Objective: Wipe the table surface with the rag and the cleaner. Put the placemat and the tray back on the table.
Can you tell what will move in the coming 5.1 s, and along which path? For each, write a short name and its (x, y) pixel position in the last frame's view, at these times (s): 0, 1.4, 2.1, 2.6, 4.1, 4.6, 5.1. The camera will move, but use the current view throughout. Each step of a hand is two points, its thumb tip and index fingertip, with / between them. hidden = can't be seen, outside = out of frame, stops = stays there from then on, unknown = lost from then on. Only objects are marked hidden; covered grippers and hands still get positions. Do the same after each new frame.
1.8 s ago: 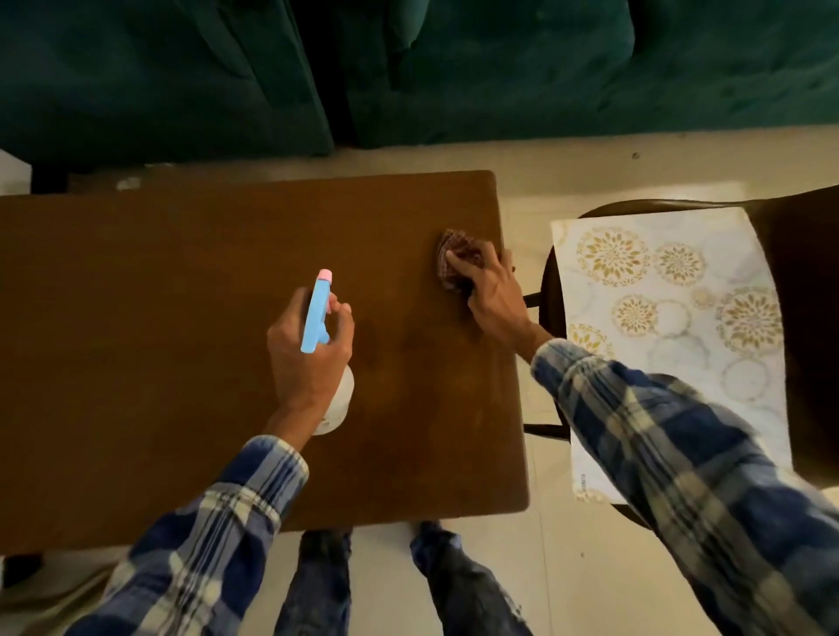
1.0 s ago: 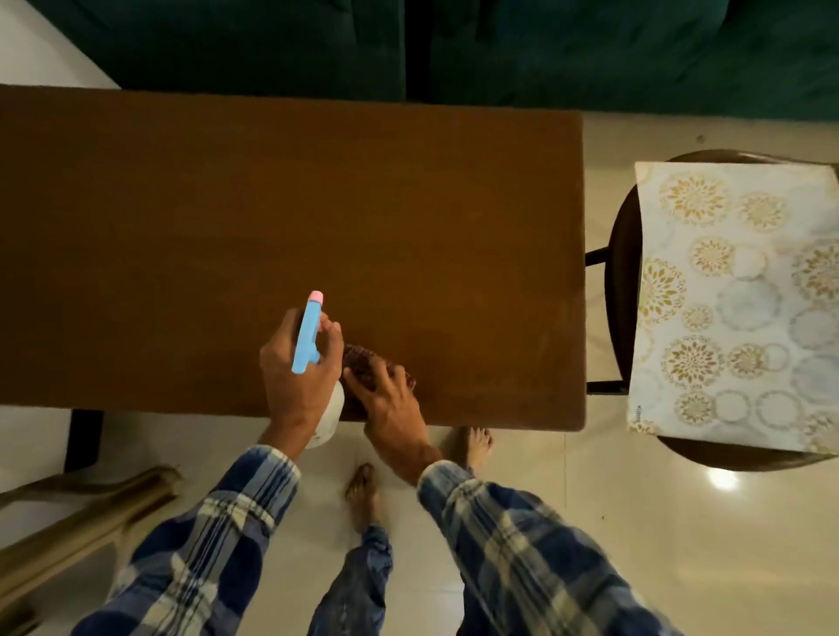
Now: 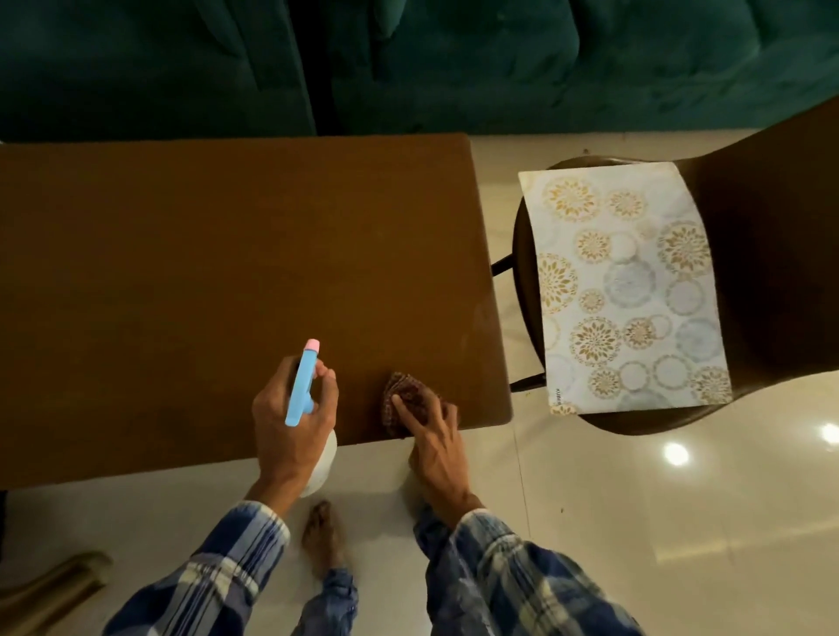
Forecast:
white spray bottle with blue and pink trigger: (312, 430) (266, 233) (318, 220) (340, 350) (321, 386) stops
dark red checked rag: (406, 401) (361, 190) (457, 207) (461, 333) (438, 360) stops
white placemat with gold circles: (627, 286) (627, 286) (627, 286) (627, 286) (627, 286) (612, 288) (569, 273)
left hand: (334, 371)/(325, 368) (276, 167)/(264, 155) (336, 153)/(323, 140) (354, 288)/(347, 280) (521, 318)/(486, 269) (599, 275)/(536, 250) (522, 220)/(492, 202)
right hand: (426, 443)/(402, 396) (373, 212)/(349, 180) (468, 239)/(455, 200) (475, 369)/(453, 325) (567, 322)/(582, 289) (661, 277)/(694, 255) (643, 242)/(671, 223)

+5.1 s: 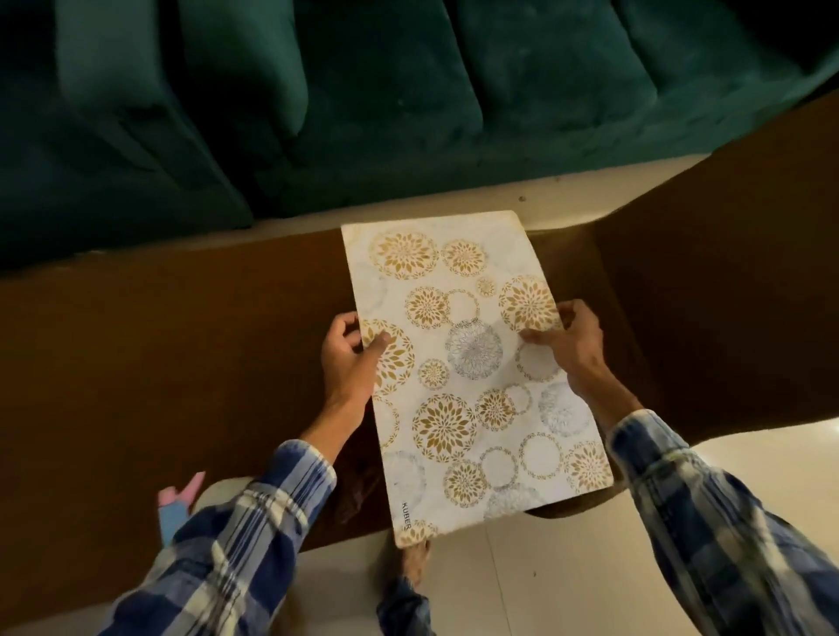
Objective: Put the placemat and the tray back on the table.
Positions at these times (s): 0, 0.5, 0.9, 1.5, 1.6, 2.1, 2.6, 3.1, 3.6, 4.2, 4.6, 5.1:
white placemat with gold circles: (469, 361) (65, 366) (47, 410) (44, 432) (57, 431) (68, 423) (77, 424) stops
oval tray with cups and yellow packets: hidden (436, 346) (436, 346) (436, 346) (436, 346) (436, 346) (436, 346) (436, 346) (503, 364) (495, 358) (323, 334) outside
left hand: (390, 335)/(364, 318) outside outside outside outside outside outside (265, 344)/(264, 297) (462, 362)/(444, 346) (438, 337)/(436, 325) (218, 302)/(218, 285) outside
right hand: (523, 334)/(552, 310) (99, 273)/(95, 234) (25, 333)/outside (50, 426)/(55, 373) (58, 439)/(69, 384) (63, 431)/(70, 376) (36, 414)/(52, 353) (342, 361)/(365, 323) (553, 360)/(560, 352) (549, 345)/(543, 330) (386, 303)/(376, 289) outside

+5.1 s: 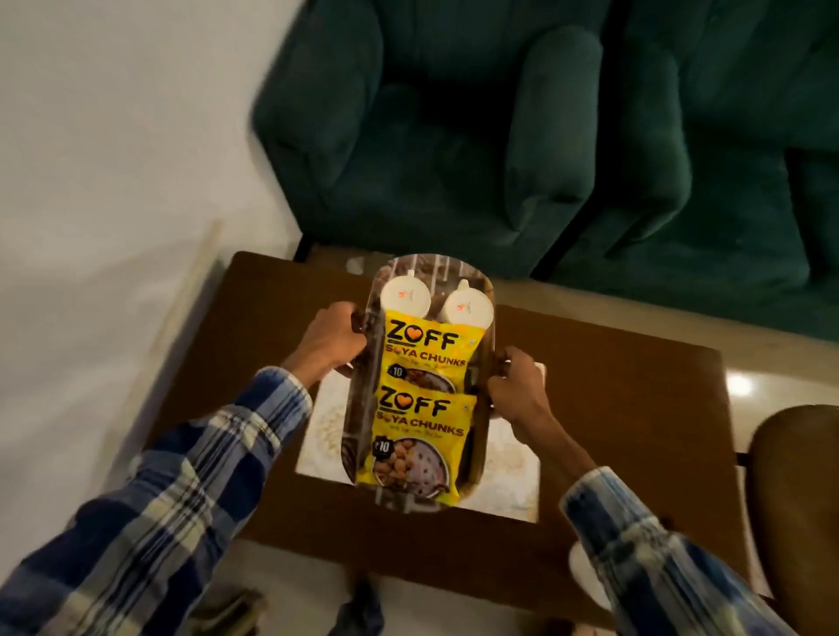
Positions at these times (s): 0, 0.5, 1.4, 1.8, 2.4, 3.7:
white spray bottle with blue and pink trigger: (586, 574) (586, 574) (586, 574) (586, 574) (611, 569) outside
dark red checked rag: (686, 558) (686, 558) (686, 558) (686, 558) (672, 550) (312, 635)
oval tray with cups and yellow packets: (419, 383) (258, 380) (260, 372) stops
left hand: (366, 340)/(370, 329) (211, 348)/(214, 339) (236, 365)/(238, 333) (484, 503)/(491, 445) (672, 613)/(641, 524) outside
right hand: (489, 384)/(486, 370) (302, 370)/(305, 366) (356, 396)/(371, 377) (592, 489)/(614, 448) (680, 600)/(690, 547) outside

